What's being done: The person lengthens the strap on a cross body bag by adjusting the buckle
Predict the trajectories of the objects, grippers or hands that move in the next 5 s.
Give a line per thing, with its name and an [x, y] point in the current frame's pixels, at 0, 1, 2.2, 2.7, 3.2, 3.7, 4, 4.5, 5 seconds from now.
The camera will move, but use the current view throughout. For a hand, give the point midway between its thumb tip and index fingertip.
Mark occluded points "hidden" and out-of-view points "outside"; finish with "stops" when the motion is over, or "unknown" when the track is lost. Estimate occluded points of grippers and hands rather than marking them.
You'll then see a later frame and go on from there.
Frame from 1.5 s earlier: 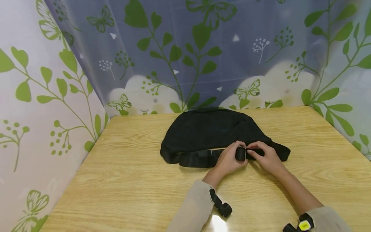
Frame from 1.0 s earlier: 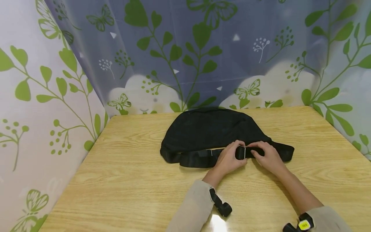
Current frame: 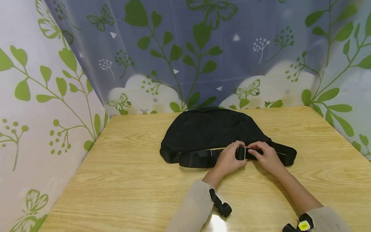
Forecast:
left hand: [242, 151] [243, 150] [238, 149] [239, 149] [234, 143] stops

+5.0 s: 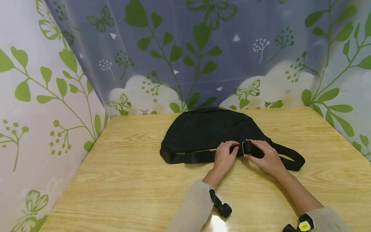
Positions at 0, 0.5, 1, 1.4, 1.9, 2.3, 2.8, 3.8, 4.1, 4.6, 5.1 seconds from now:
left hand: [236, 144] [236, 144] [237, 146] [245, 154] [244, 156] [246, 156] [245, 156] [246, 152] [243, 150] [227, 153] [195, 151]
right hand: [244, 148] [243, 149] [243, 149] [246, 148] [248, 148] [254, 145] [245, 149] [253, 145] [261, 143] [262, 145] [244, 150]

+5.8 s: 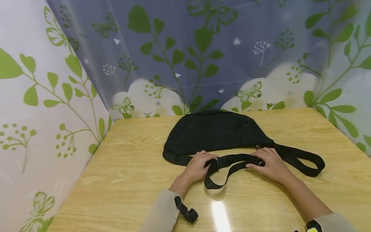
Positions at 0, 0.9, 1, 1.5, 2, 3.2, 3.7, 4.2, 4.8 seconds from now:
left hand: [215, 158] [193, 167] [193, 167] [180, 175] [181, 180] [258, 210] [257, 212] [256, 229] [213, 167]
right hand: [246, 159] [250, 166] [251, 167] [239, 178] [233, 176] [254, 141] stops

